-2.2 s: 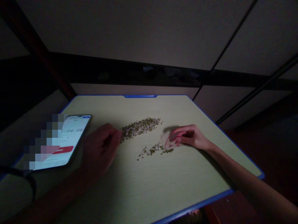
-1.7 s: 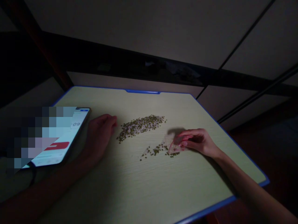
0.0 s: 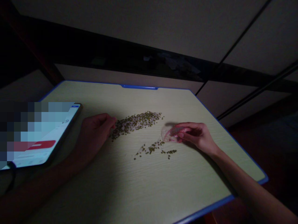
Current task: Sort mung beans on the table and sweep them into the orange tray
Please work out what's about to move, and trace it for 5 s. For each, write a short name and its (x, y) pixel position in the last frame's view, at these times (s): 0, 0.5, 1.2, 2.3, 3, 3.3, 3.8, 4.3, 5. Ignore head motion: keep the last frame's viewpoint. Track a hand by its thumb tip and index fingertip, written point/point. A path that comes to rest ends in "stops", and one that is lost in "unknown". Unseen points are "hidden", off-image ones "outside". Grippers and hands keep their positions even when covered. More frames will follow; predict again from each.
pink transparent plastic protractor: (173, 135) (172, 138) (174, 143) (173, 149) (173, 143) (173, 138) stops
right hand: (177, 135)/(173, 128) (177, 139)/(173, 131) (179, 143)/(176, 134) (178, 149)/(173, 140) (179, 144)/(174, 136) (178, 140)/(175, 131) (177, 140)/(174, 132) (177, 138)/(174, 130) (176, 139)/(172, 130)

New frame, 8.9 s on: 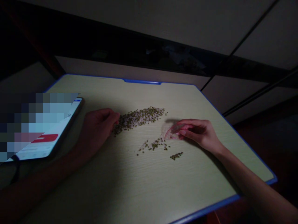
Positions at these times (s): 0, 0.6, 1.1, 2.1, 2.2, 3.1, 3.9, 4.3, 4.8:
pink transparent plastic protractor: (174, 132) (173, 135) (174, 139) (173, 150) (171, 148) (173, 134) (172, 130) (170, 132) (172, 133)
right hand: (179, 134)/(176, 124) (179, 138)/(176, 127) (180, 139)/(177, 130) (178, 149)/(171, 142) (178, 148)/(171, 139) (178, 136)/(174, 128) (176, 133)/(174, 124) (176, 135)/(173, 124) (178, 136)/(175, 126)

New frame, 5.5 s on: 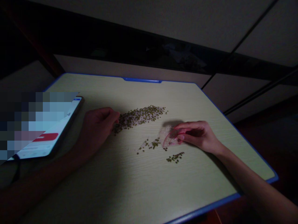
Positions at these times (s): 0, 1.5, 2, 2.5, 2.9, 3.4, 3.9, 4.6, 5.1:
pink transparent plastic protractor: (171, 138) (172, 132) (172, 132) (172, 131) (170, 132) (169, 129) (169, 130) (167, 131) (168, 136)
right hand: (177, 139)/(173, 131) (177, 134)/(173, 126) (176, 135)/(174, 126) (177, 134)/(175, 125) (176, 136)/(174, 125) (174, 130)/(172, 121) (174, 132)/(171, 123) (173, 133)/(169, 124) (173, 138)/(169, 129)

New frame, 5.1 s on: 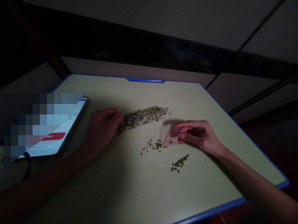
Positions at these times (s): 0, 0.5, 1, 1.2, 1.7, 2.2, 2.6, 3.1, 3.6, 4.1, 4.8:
pink transparent plastic protractor: (172, 137) (173, 132) (168, 133) (170, 135) (172, 137) (172, 142) (170, 139) (169, 134) (169, 137) (170, 141) (169, 132)
right hand: (177, 138)/(173, 130) (178, 133)/(173, 125) (174, 134)/(170, 125) (176, 136)/(172, 127) (178, 139)/(175, 128) (178, 141)/(173, 132) (176, 140)/(172, 130) (175, 136)/(170, 127) (175, 139)/(171, 131) (176, 142)/(172, 134) (173, 133)/(170, 126)

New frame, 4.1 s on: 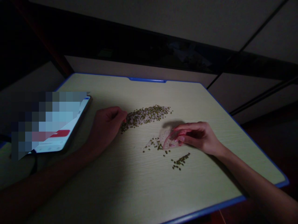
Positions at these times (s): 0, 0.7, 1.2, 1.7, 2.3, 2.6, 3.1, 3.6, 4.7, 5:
pink transparent plastic protractor: (171, 139) (170, 130) (162, 131) (161, 137) (168, 137) (171, 139) (174, 143) (173, 145) (172, 138) (170, 138)
right hand: (178, 140)/(173, 132) (174, 132)/(172, 124) (169, 133)/(165, 123) (168, 139)/(164, 129) (175, 139)/(172, 129) (177, 140)/(174, 131) (180, 143)/(175, 133) (179, 144)/(174, 135) (178, 139)/(172, 130) (177, 139)/(172, 131)

